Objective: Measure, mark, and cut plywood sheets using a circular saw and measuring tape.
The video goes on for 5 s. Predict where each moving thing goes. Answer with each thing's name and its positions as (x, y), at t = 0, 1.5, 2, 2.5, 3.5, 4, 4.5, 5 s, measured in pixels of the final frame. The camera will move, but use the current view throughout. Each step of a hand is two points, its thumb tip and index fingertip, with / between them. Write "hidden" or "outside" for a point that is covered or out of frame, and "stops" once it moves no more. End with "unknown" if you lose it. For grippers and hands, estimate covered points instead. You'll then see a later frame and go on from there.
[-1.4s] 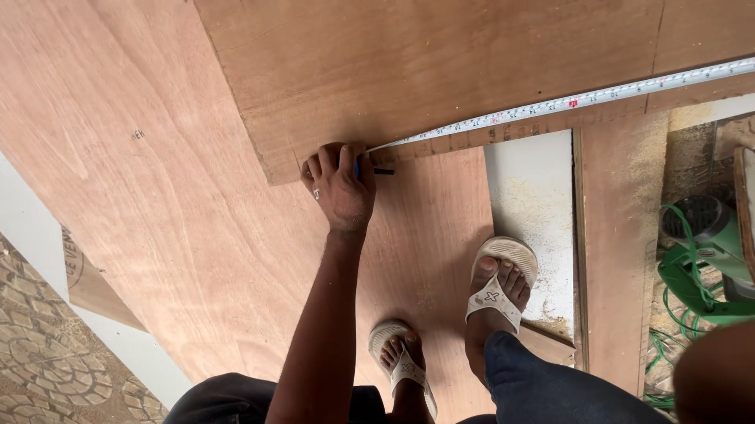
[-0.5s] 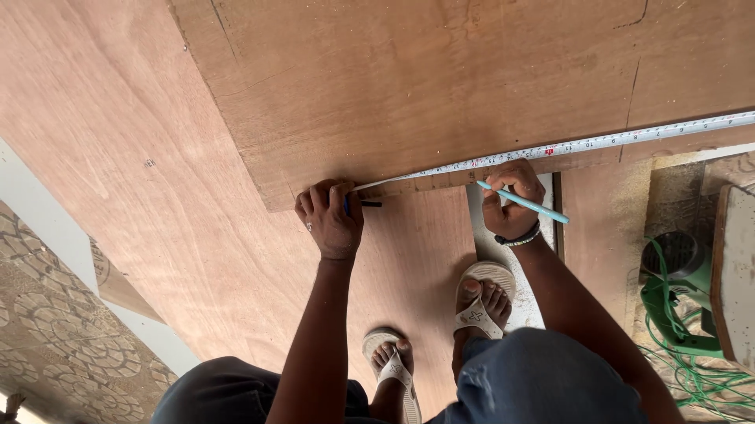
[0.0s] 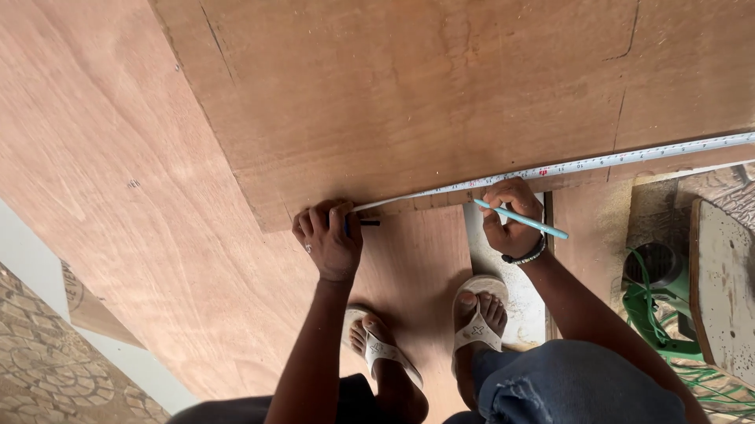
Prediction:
blue tape measure with white blade: (348, 223) (348, 222) (347, 222) (349, 222) (330, 217) stops
light blue pen: (520, 219) (547, 221) (543, 221) (578, 206) (472, 220) stops
right hand: (487, 200)/(495, 200) (504, 204)/(512, 207) (505, 203)/(509, 205) (537, 184)/(542, 189) (440, 207)/(449, 208) stops

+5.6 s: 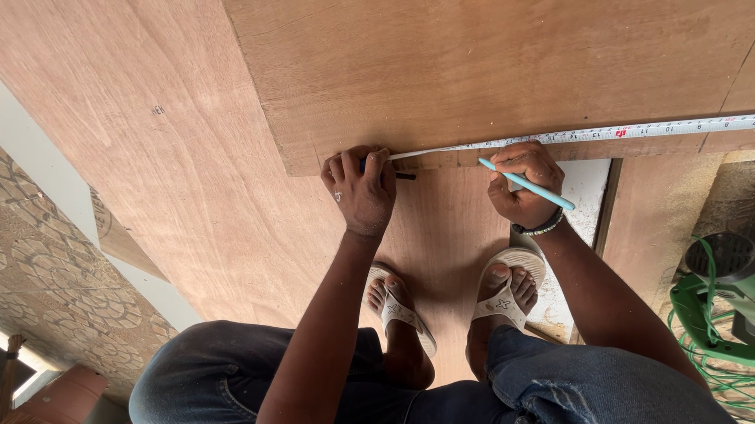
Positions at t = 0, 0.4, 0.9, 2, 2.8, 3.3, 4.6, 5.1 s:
blue tape measure with white blade: (362, 165) (363, 167) (364, 167) (364, 166) (363, 167) (363, 167) (373, 169) (381, 172)
light blue pen: (526, 184) (519, 187) (492, 183) (496, 183) (503, 186) (514, 212) (546, 174) (532, 181)
right hand: (494, 166)/(503, 169) (484, 167)/(492, 170) (464, 165)/(469, 167) (472, 167)/(475, 168) (473, 176)/(478, 177) (485, 213)/(489, 212) (517, 186)/(508, 189) (523, 175)/(499, 209)

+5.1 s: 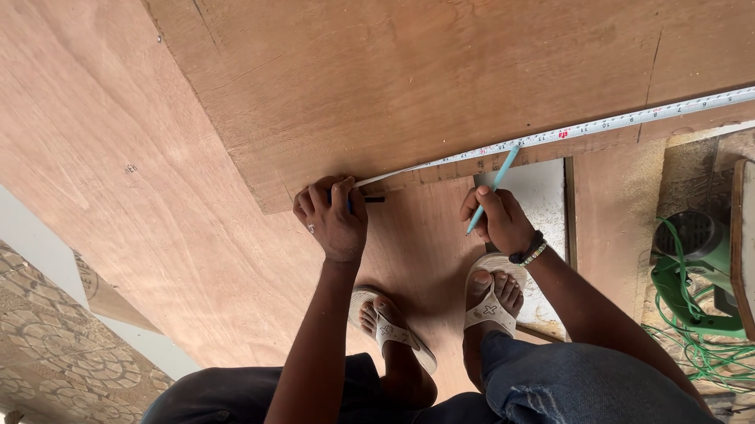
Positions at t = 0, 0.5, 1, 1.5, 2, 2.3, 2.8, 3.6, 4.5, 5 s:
blue tape measure with white blade: (349, 199) (344, 197) (339, 195) (339, 195) (346, 198) (397, 237) (498, 271) (501, 244) (492, 248) (492, 246)
light blue pen: (493, 188) (495, 211) (490, 196) (489, 194) (531, 215) (567, 222) (518, 217) (545, 222) (542, 214) (540, 214)
left hand: (352, 188)/(350, 181) (352, 187)/(349, 180) (353, 188)/(349, 180) (353, 188)/(349, 179) (353, 188)/(351, 181) (403, 230)/(404, 231) (491, 238)/(497, 248) (492, 208)/(504, 219) (490, 212)/(495, 220) (489, 212)/(493, 219)
right hand: (483, 184)/(468, 219) (462, 195)/(461, 181) (460, 178)/(454, 166) (458, 179)/(452, 166) (497, 193)/(493, 183) (550, 194)/(549, 173) (490, 202)/(499, 180) (517, 199)/(518, 185) (515, 193)/(515, 180) (513, 191)/(514, 179)

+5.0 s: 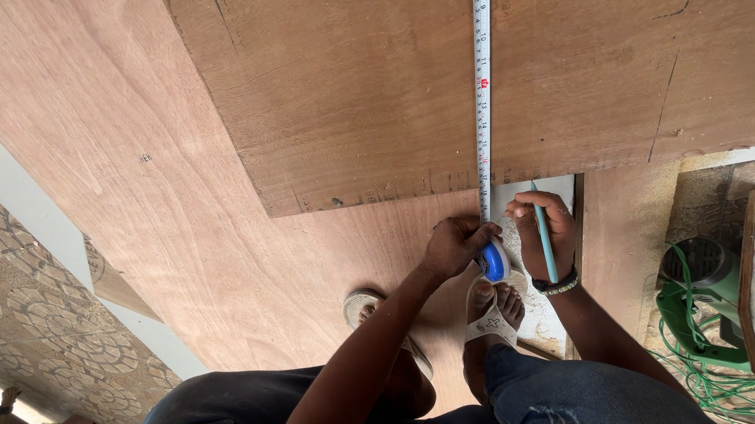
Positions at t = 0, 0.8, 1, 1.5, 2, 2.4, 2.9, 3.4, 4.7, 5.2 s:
blue tape measure with white blade: (493, 261) (505, 266) (509, 260) (498, 264) (497, 261) (494, 262) (492, 261) (491, 261) (485, 261) (378, 248)
light blue pen: (544, 233) (540, 240) (546, 243) (544, 242) (544, 243) (548, 250) (542, 235) (530, 232) (641, 205) (430, 163)
left hand: (492, 227)/(496, 234) (504, 228)/(506, 239) (505, 225)/(506, 238) (491, 229)/(496, 234) (488, 228)/(493, 234) (487, 228)/(489, 239) (487, 229)/(488, 238) (489, 229)/(489, 238) (479, 226)/(480, 236) (393, 202)/(390, 209)
right hand: (518, 209)/(519, 197) (516, 213)/(515, 205) (521, 216)/(520, 208) (518, 215)/(515, 207) (518, 217)/(516, 209) (523, 228)/(516, 212) (503, 225)/(499, 220) (500, 219)/(496, 203) (586, 177)/(578, 153) (414, 177)/(399, 144)

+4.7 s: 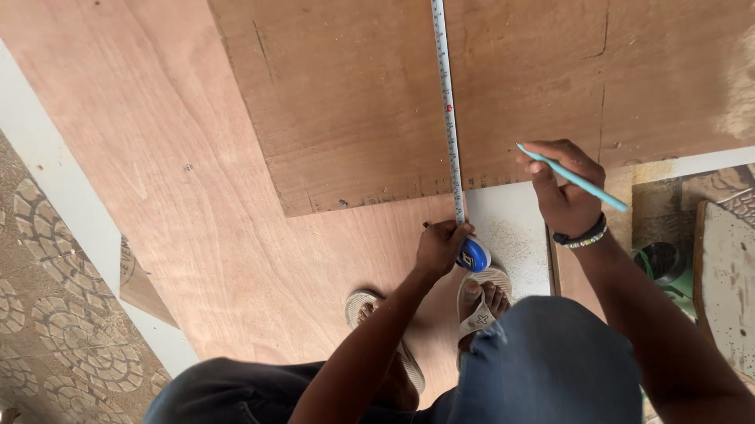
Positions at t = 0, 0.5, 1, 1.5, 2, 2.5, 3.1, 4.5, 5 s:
blue tape measure with white blade: (472, 254) (378, 232) (344, 259) (325, 232) (323, 226) stops
light blue pen: (572, 178) (418, 155) (477, 217) (531, 175) (544, 171) (543, 172) (472, 198) (468, 208) (444, 261)
left hand: (466, 223)/(468, 234) (392, 195)/(389, 204) (371, 239)/(363, 245) (342, 219)/(337, 206) (338, 212)/(331, 205) stops
right hand: (531, 158)/(525, 143) (406, 166)/(395, 141) (465, 217)/(460, 206) (517, 173)/(515, 166) (530, 172)/(532, 164) (528, 175)/(533, 166) (452, 195)/(446, 194) (452, 212)/(445, 200) (440, 290)/(462, 303)

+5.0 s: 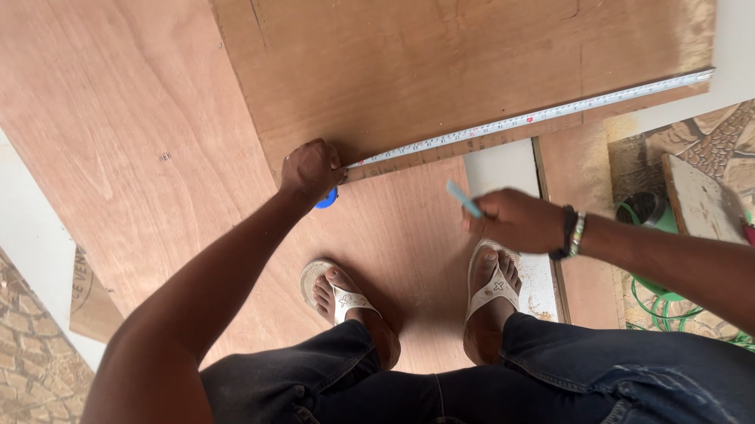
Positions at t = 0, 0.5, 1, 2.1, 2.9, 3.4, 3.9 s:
blue tape measure with white blade: (326, 196) (318, 194) (314, 197) (362, 223) (403, 223) (389, 236) (380, 231)
light blue pen: (465, 200) hidden hidden (465, 132) (472, 140) stops
left hand: (342, 178)/(335, 172) (340, 177)/(328, 170) (339, 180)/(324, 172) (380, 195)/(377, 212) (390, 202)/(401, 208) (376, 213)/(384, 217) (370, 210)/(375, 218)
right hand: (465, 227)/(486, 242) outside outside (464, 149)/(470, 142) (471, 156)/(479, 153) stops

